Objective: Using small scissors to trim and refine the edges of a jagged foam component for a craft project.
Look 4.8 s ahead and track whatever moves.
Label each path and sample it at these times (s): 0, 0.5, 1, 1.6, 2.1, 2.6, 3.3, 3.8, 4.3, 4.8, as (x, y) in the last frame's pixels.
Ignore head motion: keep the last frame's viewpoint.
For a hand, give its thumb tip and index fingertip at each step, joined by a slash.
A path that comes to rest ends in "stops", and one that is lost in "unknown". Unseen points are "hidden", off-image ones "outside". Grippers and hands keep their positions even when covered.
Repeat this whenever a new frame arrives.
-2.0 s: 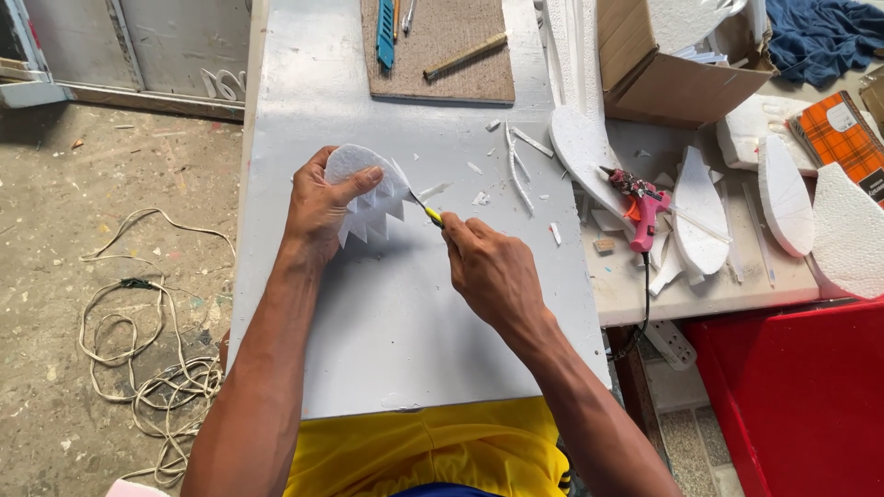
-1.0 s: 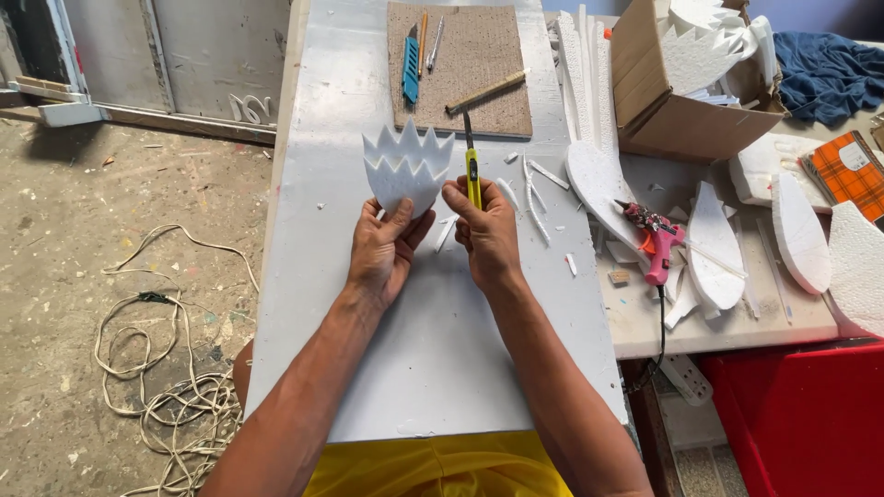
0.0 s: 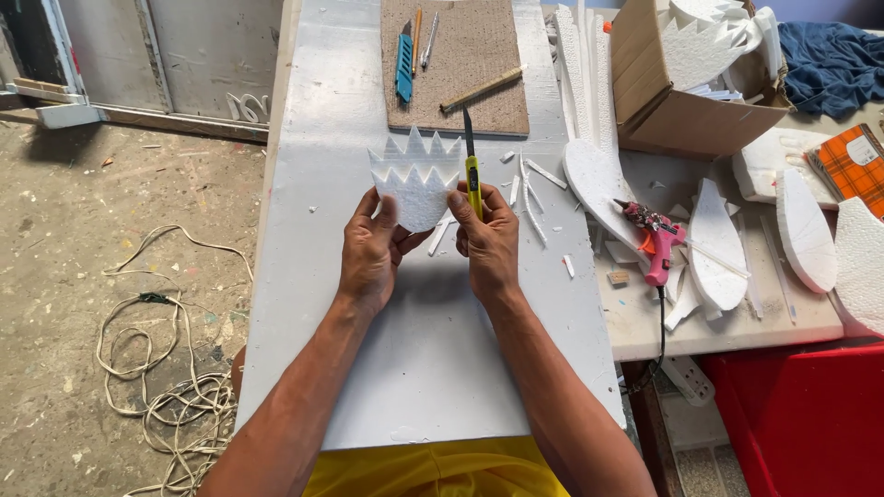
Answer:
white jagged foam piece: (416, 181) (413, 182) (393, 182) (381, 184) (381, 183) (377, 183) (374, 182) (369, 181) stops
yellow utility knife: (472, 178) (474, 178) (473, 178) (441, 188) (434, 189) (432, 193) (426, 195) (422, 211) (420, 228) (424, 177)
left hand: (389, 196)/(400, 174) (407, 203)/(406, 189) (405, 194)/(395, 191) (397, 190)/(383, 188) (397, 190)/(384, 189) (394, 189)/(381, 186) (388, 187)/(378, 185) (384, 186)/(373, 183) stops
right hand: (452, 196)/(458, 191) (453, 193)/(457, 191) (469, 192)/(460, 187) (442, 210)/(443, 190) (432, 211)/(438, 191) (437, 215)/(437, 197) (431, 219)/(431, 202) (426, 233)/(424, 220) (425, 247)/(425, 236) (428, 201)/(430, 182)

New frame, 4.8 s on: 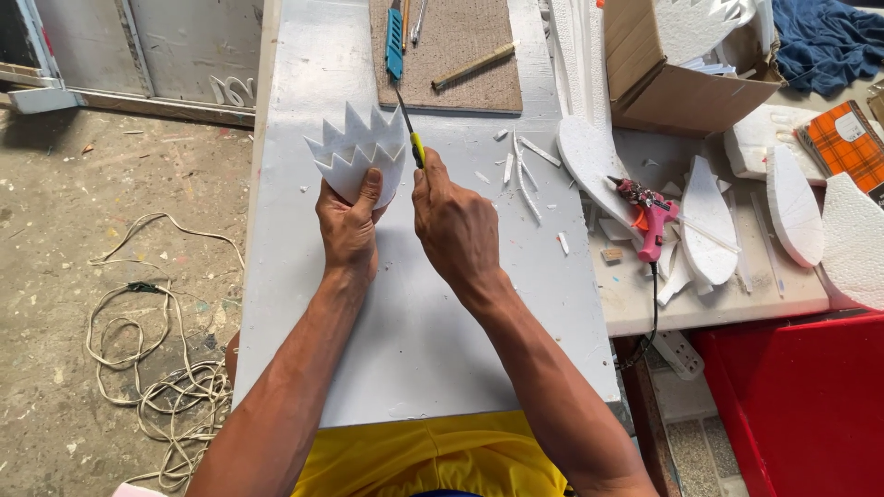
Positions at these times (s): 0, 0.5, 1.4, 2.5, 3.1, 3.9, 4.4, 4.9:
white jagged foam piece: (359, 155) (359, 154) (388, 183) (393, 210) (390, 210) (390, 209) (386, 207) (383, 206)
yellow utility knife: (418, 150) (412, 145) (442, 174) (449, 224) (445, 220) (447, 233) (444, 236) (455, 227)
left hand: (376, 160)/(361, 155) (376, 160)/(359, 156) (408, 194)/(391, 180) (417, 219)/(395, 212) (413, 218)/(394, 208) (411, 220)/(390, 207) (408, 218)/(389, 206) (406, 214)/(387, 204)
right hand: (423, 175)/(425, 156) (417, 166)/(417, 148) (445, 195)/(447, 181) (460, 243)/(452, 221) (456, 240)/(447, 216) (456, 252)/(448, 231) (454, 255)/(444, 231) (465, 254)/(460, 228)

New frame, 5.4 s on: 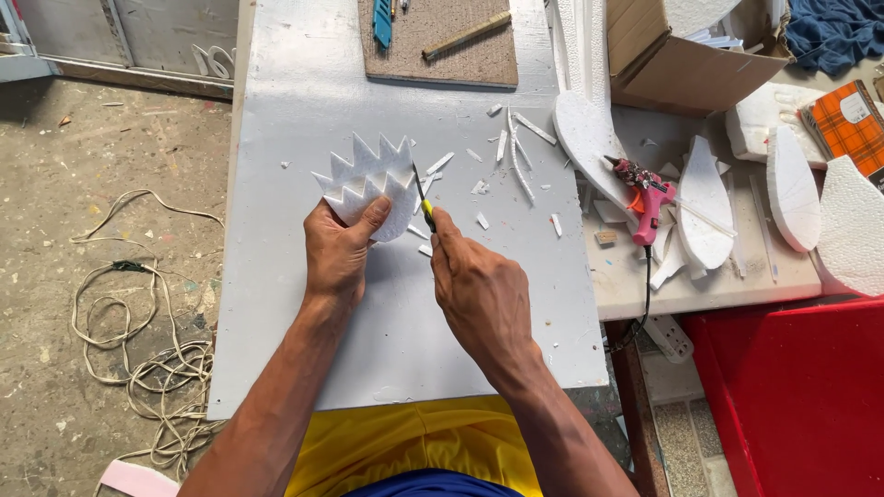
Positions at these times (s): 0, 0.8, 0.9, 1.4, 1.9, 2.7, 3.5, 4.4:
yellow utility knife: (430, 215) (429, 214) (433, 213) (432, 209) (428, 213) (424, 222) (423, 228) (499, 212)
left hand: (394, 195)/(372, 183) (393, 195)/(373, 184) (394, 196)/(375, 186) (394, 196)/(373, 186) (394, 197)/(373, 186) (391, 194)/(371, 183) (394, 194)/(374, 183) (364, 200)/(361, 182)
right hand: (440, 240)/(431, 211) (441, 235)/(433, 210) (445, 234)/(436, 213) (443, 230)/(435, 206) (439, 232)/(430, 207) (435, 243)/(428, 220) (431, 248)/(426, 228) (510, 227)/(504, 226)

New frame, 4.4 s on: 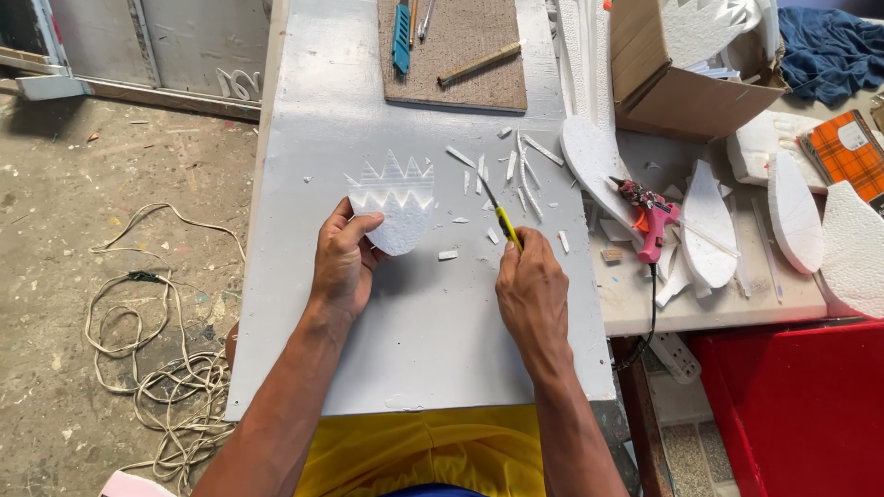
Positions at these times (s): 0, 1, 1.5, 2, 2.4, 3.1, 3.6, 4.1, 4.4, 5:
white jagged foam piece: (394, 202) (374, 174) (406, 190) (410, 206) (395, 197) (392, 198) (396, 203) (405, 213) stops
yellow utility knife: (508, 228) (447, 240) (474, 180) (462, 168) (438, 239) (426, 237) (429, 244) (435, 238) (437, 242) (429, 257)
left hand: (382, 214)/(378, 197) (367, 192)/(356, 190) (398, 207)/(375, 194) (421, 219)/(414, 193) (403, 206)/(395, 187) (402, 207)/(394, 188) (406, 211)/(404, 192) (414, 220)/(417, 199) (415, 217)/(417, 196) (409, 214)/(403, 198)
right hand: (519, 242)/(513, 241) (449, 251)/(445, 234) (444, 201)/(456, 187) (458, 192)/(454, 164) (452, 245)/(427, 242) (441, 243)/(413, 242) (442, 248)/(412, 246) (447, 243)/(419, 241) (449, 248)/(419, 246) (441, 266)/(414, 263)

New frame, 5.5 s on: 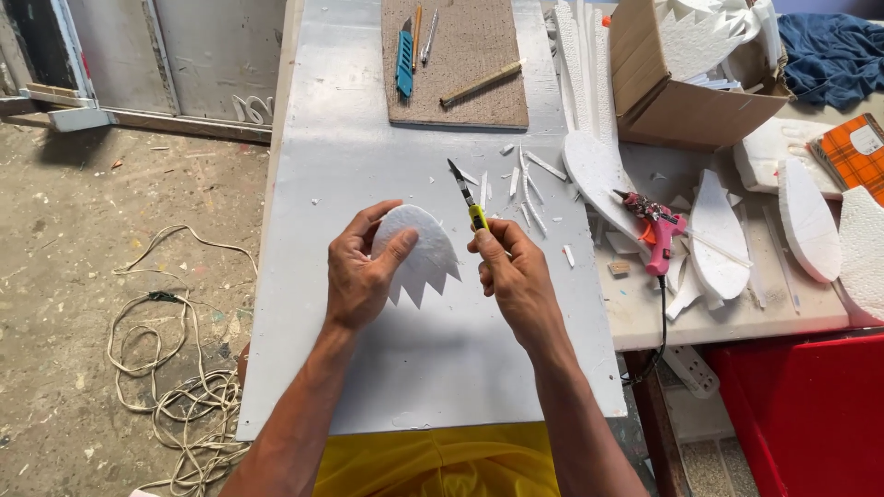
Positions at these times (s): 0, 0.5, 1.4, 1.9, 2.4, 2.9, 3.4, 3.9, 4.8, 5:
white jagged foam piece: (416, 253) (420, 259) (414, 243) (406, 240) (406, 238) (408, 238) (407, 232) (416, 228) (421, 235) (427, 235)
yellow utility knife: (478, 221) (466, 228) (453, 237) (452, 234) (466, 235) (463, 240) (463, 237) (460, 215) (469, 224) (470, 234)
left hand: (416, 234)/(401, 201) (432, 249)/(412, 225) (427, 247)/(405, 232) (420, 245)/(402, 230) (415, 242)/(397, 226) (420, 243)/(402, 227) (420, 236)/(404, 223) (424, 233)/(407, 216) (430, 237)/(417, 222) (437, 239)/(423, 227)
right hand: (482, 232)/(471, 231) (487, 242)/(463, 227) (491, 259)/(452, 234) (492, 262)/(452, 230) (494, 260)/(469, 232) (500, 265)/(466, 233) (494, 261)/(468, 237) (477, 233)/(463, 217) (489, 241)/(463, 227) (490, 252)/(469, 237)

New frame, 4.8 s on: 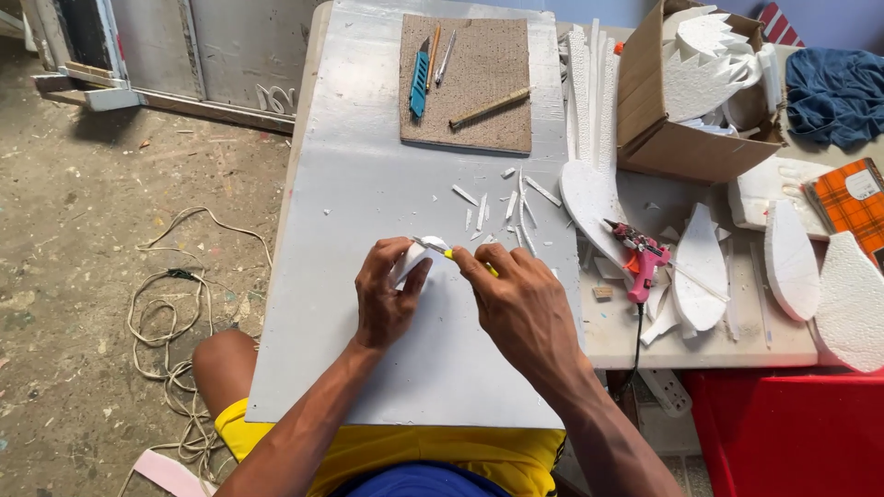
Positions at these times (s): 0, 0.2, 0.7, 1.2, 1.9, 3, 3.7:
white jagged foam piece: (417, 257) (422, 259) (425, 259) (422, 260) (419, 262) (406, 221) (428, 227)
yellow utility knife: (457, 257) (457, 267) (473, 281) (464, 276) (458, 266) (496, 222) (491, 234)
left hand: (426, 259)/(415, 246) (431, 263)/(419, 252) (433, 263)/(420, 253) (430, 267)/(417, 258) (428, 266)/(418, 255) (420, 237)/(404, 228) (432, 247)/(418, 232)
right hand: (475, 272)/(453, 258) (474, 282)/(457, 268) (490, 292)/(473, 281) (474, 290)/(462, 275) (468, 279)/(458, 269) (480, 224)/(491, 211) (525, 234)/(542, 270)

